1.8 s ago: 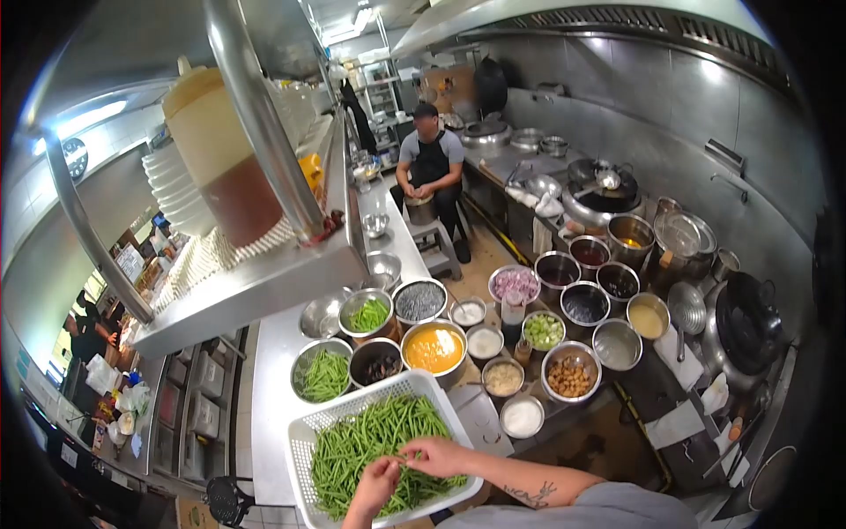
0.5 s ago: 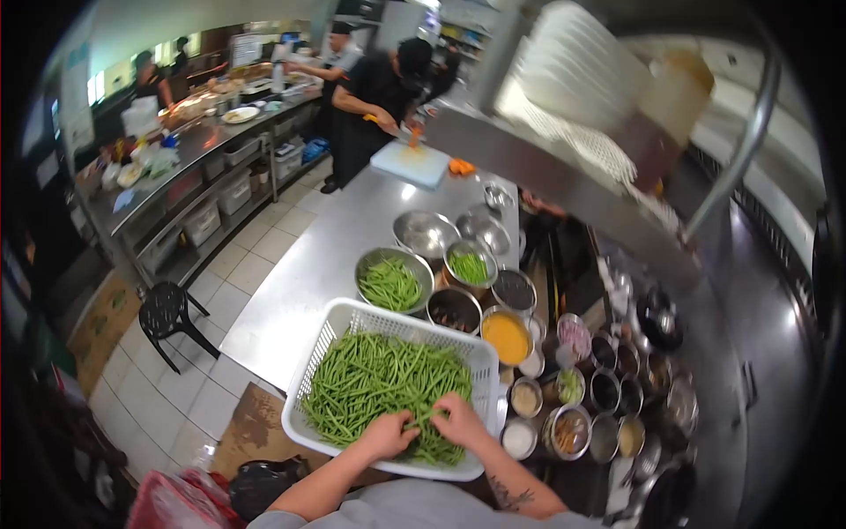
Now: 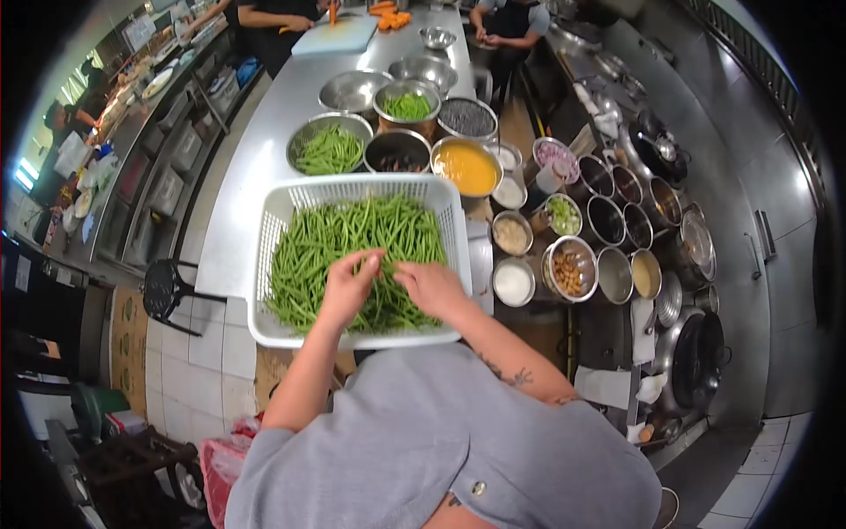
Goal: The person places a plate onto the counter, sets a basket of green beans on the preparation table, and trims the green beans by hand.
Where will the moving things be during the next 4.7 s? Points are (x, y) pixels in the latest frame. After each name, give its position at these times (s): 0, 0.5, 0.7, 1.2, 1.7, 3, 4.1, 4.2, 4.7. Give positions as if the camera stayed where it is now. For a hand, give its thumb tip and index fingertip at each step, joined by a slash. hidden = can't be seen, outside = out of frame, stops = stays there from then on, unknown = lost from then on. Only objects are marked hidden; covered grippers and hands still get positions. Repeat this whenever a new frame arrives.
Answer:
handful of green beans: (377, 266) (352, 265) (381, 258) (373, 262) (358, 264) (382, 266) (355, 275) (356, 272) (384, 279)
left hand: (377, 258)/(384, 253) (335, 243)/(351, 249) (353, 245)/(367, 252) (340, 254)/(359, 260) (334, 250)/(351, 253) (382, 270)/(386, 275) (353, 257)/(353, 281) (350, 256)/(355, 277) (390, 283)/(393, 279)
right hand: (400, 277)/(401, 269) (404, 267)/(407, 268) (410, 239)/(410, 252) (398, 238)/(396, 251) (383, 278)/(378, 268) (397, 263)/(399, 253) (381, 291)/(381, 283) (387, 286)/(386, 274) (401, 276)/(402, 274)

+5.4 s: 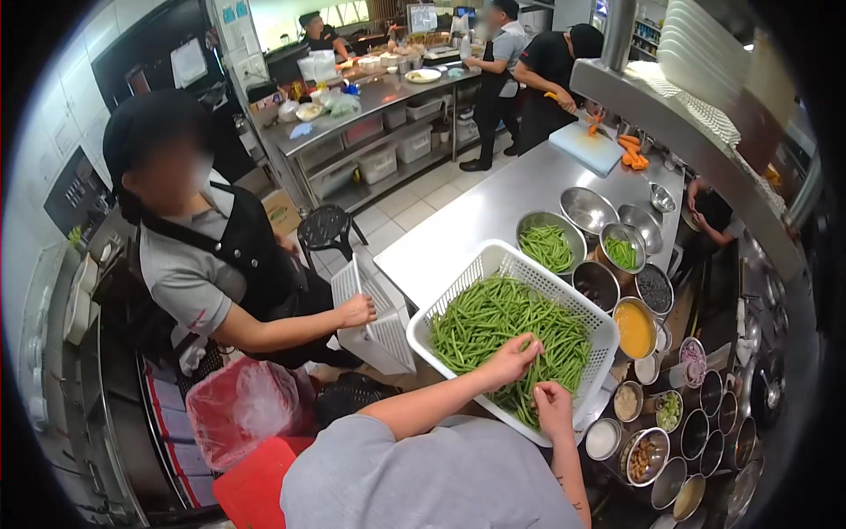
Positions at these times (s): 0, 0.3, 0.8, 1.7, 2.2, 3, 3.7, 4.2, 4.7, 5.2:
handful of green beans: (531, 354) (521, 364) (518, 368) (511, 386) (547, 383) (550, 373) (541, 336) hidden hidden hidden
left hand: (537, 343)/(539, 352) (524, 343)/(529, 350) (530, 360)/(532, 369) (517, 356)/(526, 367) (558, 374)/(558, 382) (562, 380)/(554, 386) (556, 328)/(543, 333) stops
right hand: (534, 389)/(533, 389) (535, 387)/(538, 385) (550, 365)/(557, 365) (537, 388)/(540, 387) (573, 377)/(577, 371) (556, 379)/(555, 378) (558, 364)/(560, 362) (760, 270)/(770, 275) (772, 257)/(778, 268) (785, 264)/(792, 278)

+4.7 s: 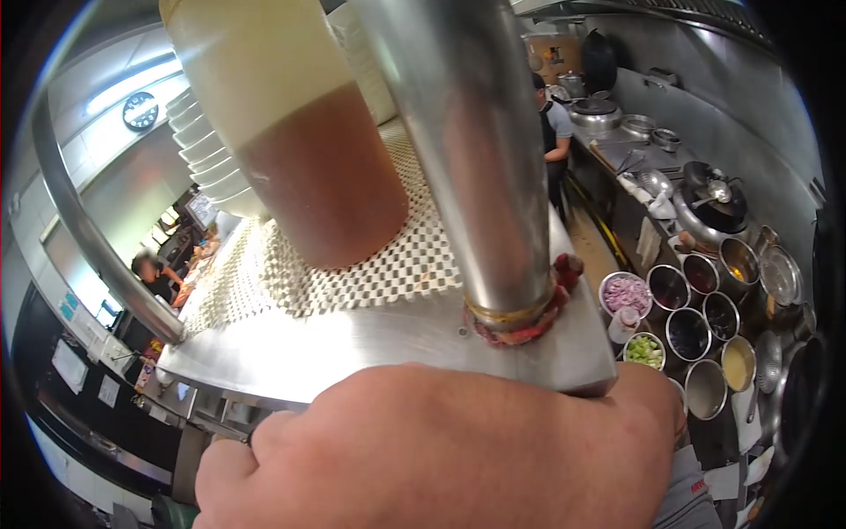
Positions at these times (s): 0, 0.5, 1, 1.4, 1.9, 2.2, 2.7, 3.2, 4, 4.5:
handful of green beans: hidden hidden (453, 442) (448, 444) (446, 445) (467, 472) (474, 483) (443, 479) (473, 497) (460, 502)
left hand: (457, 422)/(450, 438) (458, 423)/(450, 442) (457, 431)/(453, 444) (450, 432)/(451, 446) (450, 432)/(451, 442) (469, 463)/(466, 465) (472, 476)/(476, 481) (447, 473)/(446, 461) (480, 495)/(480, 493) (472, 492)/(469, 490)
right hand: outside/(393, 526) outside outside (453, 474)/(454, 445) (466, 476)/(470, 453) (486, 479)/(492, 473) (485, 489)/(494, 487) (489, 493)/(490, 493) (488, 496)/(488, 491) (500, 456)/(504, 451)

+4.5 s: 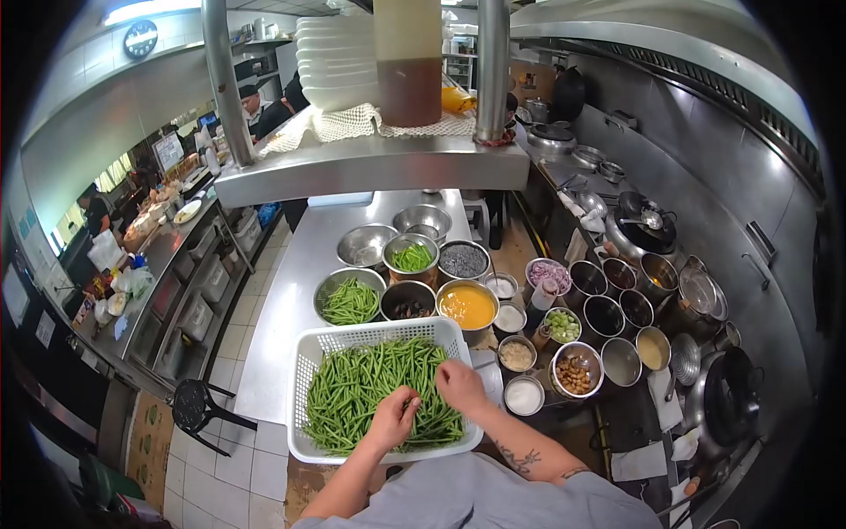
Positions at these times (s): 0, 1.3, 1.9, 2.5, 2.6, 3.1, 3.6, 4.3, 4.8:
handful of green beans: (407, 410) (388, 411) (404, 414) (372, 422) (376, 428) (391, 438) (396, 435) (399, 410) (402, 415)
left hand: (418, 399)/(415, 399) (390, 396)/(394, 399) (412, 407)/(414, 411) (350, 384)/(357, 395) (358, 388)/(365, 399) (385, 401)/(396, 403) (394, 403)/(402, 405) (403, 397)/(407, 400) (416, 417)/(410, 417)
right hand: (439, 374)/(443, 371) (422, 411)/(427, 414) (417, 406)/(418, 404) (433, 408)/(434, 398) (433, 413)/(437, 395) (421, 410)/(423, 395) (422, 411)/(423, 411) (430, 394)/(431, 394) (417, 404)/(417, 400)

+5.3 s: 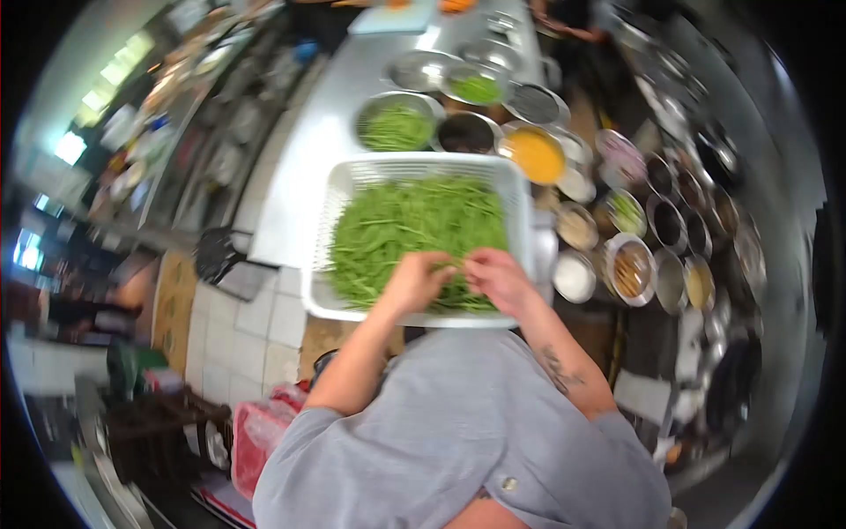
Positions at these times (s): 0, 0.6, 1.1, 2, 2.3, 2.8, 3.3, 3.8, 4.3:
handful of green beans: (448, 270) (444, 266) (446, 270) (438, 254) (443, 257) (432, 278) (452, 298) (431, 278) (442, 273)
left hand: (451, 270)/(449, 261) (444, 271)/(441, 259) (447, 275)/(441, 268) (428, 223)/(434, 230) (436, 230)/(440, 235) (412, 243)/(420, 249) (444, 269)/(446, 286) (419, 254)/(427, 267) (437, 256)/(444, 267)
right hand: (471, 263)/(469, 264) (462, 255)/(463, 260) (464, 265)/(466, 262) (459, 267)/(454, 264) (461, 262)/(459, 264) (454, 289)/(463, 283) (458, 278)/(464, 278) (451, 286)/(466, 281) (451, 263)/(454, 266)

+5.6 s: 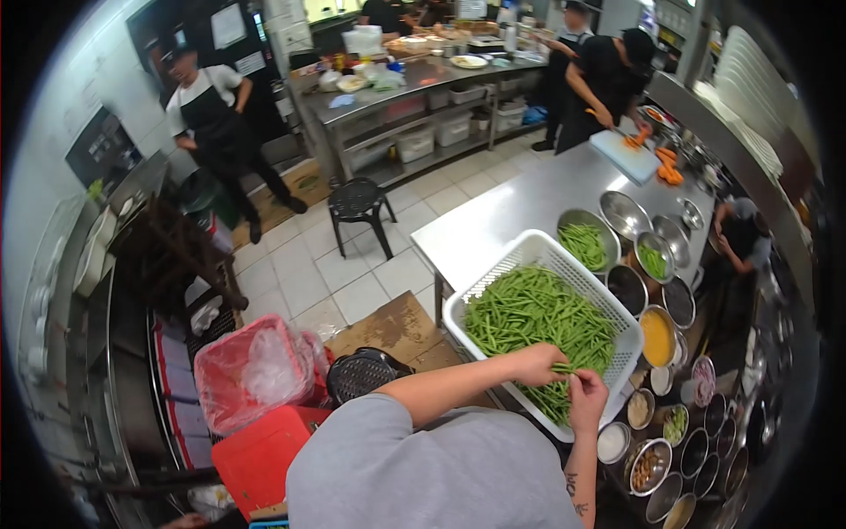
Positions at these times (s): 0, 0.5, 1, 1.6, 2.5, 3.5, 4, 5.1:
handful of green beans: (564, 370) (564, 365) (571, 365) (567, 363) (552, 362) stops
left hand: (563, 377)/(563, 370) (566, 374)/(558, 371) (576, 370)/(572, 375) (585, 340)/(585, 350) (560, 347)/(557, 355) (566, 339)/(563, 346) (564, 346)/(563, 352) (560, 354)/(557, 362)

